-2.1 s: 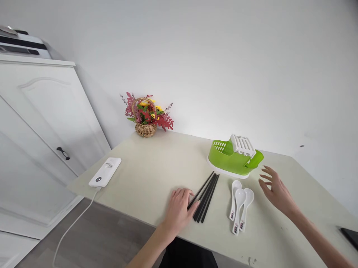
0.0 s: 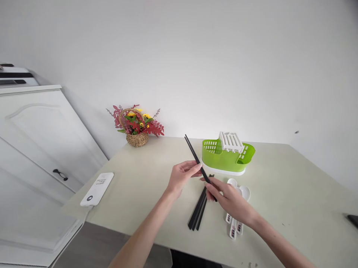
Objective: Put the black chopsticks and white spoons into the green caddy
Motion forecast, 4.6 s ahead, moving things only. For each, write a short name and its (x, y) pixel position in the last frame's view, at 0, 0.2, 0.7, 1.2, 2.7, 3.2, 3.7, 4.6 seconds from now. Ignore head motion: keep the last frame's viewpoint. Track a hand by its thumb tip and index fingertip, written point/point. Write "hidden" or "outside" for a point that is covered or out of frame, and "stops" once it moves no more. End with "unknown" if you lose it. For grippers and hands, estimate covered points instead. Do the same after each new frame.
pair of black chopsticks: (200, 167) (199, 167) (206, 166) (197, 116) (217, 135) stops
pair of black chopsticks: (197, 205) (197, 205) (197, 205) (197, 205) (197, 205) (197, 199) (188, 185) (177, 171)
left hand: (202, 166)/(201, 164) (201, 163)/(201, 165) (206, 160)/(207, 162) (200, 111)/(196, 112) (204, 175)/(200, 177) (202, 189)/(198, 189) (187, 187)/(190, 192) (180, 175)/(179, 174)
right hand: (207, 183)/(206, 192) (213, 187)/(214, 202) (224, 191)/(225, 208) (275, 193)/(268, 188) (276, 197)/(273, 193) (275, 199)/(273, 193) stops

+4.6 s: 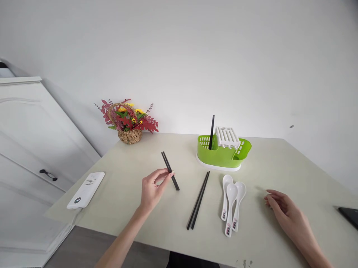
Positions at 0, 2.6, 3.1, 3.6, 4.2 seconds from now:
pair of black chopsticks: (170, 170) (210, 128) (211, 132) stops
left hand: (173, 174)/(172, 174) (213, 127)/(209, 129) (202, 126)/(200, 130) (200, 172)/(197, 175) (203, 193)/(203, 194)

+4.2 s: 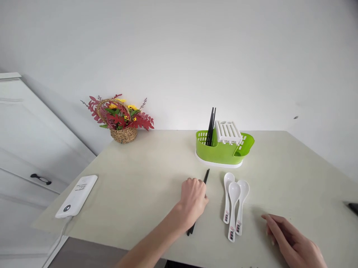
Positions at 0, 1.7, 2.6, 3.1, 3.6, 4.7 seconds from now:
pair of black chopsticks: (199, 203) (192, 193) (182, 197) (184, 189) (188, 189) (207, 125)
left hand: (203, 195)/(203, 196) (189, 183)/(191, 184) (181, 192)/(185, 193) (182, 185)/(186, 182) (178, 174)/(182, 176) (211, 124)/(206, 125)

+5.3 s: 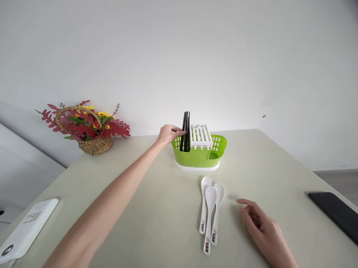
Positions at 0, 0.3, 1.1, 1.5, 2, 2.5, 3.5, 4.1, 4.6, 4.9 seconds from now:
white spoon: (217, 208) (217, 208) (217, 208) (223, 216) (215, 149) (176, 138) (175, 144) stops
left hand: (186, 132)/(182, 133) (173, 135)/(171, 136) (158, 185)/(161, 188) (158, 186)/(161, 190) (158, 187)/(160, 192) (157, 188)/(159, 194) (158, 190)/(161, 196) (161, 191)/(163, 195) stops
right hand: (241, 211)/(238, 205) (240, 212)/(237, 207) (220, 187)/(225, 197) (220, 193)/(231, 204) (231, 136)/(236, 146) (172, 134)/(180, 138) (165, 149)/(174, 147) (229, 203)/(212, 197) (234, 202)/(216, 202) (230, 202)/(217, 205)

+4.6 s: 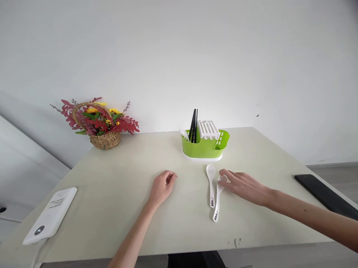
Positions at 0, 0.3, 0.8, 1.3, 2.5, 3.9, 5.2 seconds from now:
white spoon: (218, 197) (219, 198) (219, 200) (222, 203) (182, 142) (185, 140) (185, 140)
white spoon: (211, 183) (211, 183) (211, 183) (211, 183) (211, 183) (208, 190) (199, 142)
right hand: (237, 182)/(223, 183) (235, 182)/(223, 186) (241, 188)/(224, 189) (240, 194)/(232, 197) (177, 136)/(178, 140) (198, 176)/(197, 175) (207, 132)/(203, 132)

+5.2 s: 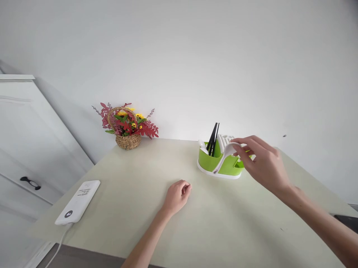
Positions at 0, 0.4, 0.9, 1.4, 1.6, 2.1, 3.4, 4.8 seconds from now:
white spoon: (225, 155) (219, 145) (211, 152) stops
green utensil caddy: (222, 159) (222, 159) (222, 159) (222, 159) (222, 159) (222, 159) (225, 158) (263, 158)
right hand: (237, 146)/(231, 146) (226, 142)/(221, 141) (217, 151)/(212, 151) (214, 154)/(211, 153) (215, 155)/(212, 151) (223, 160)/(225, 141) (231, 156)/(230, 143) (277, 153)/(275, 144)

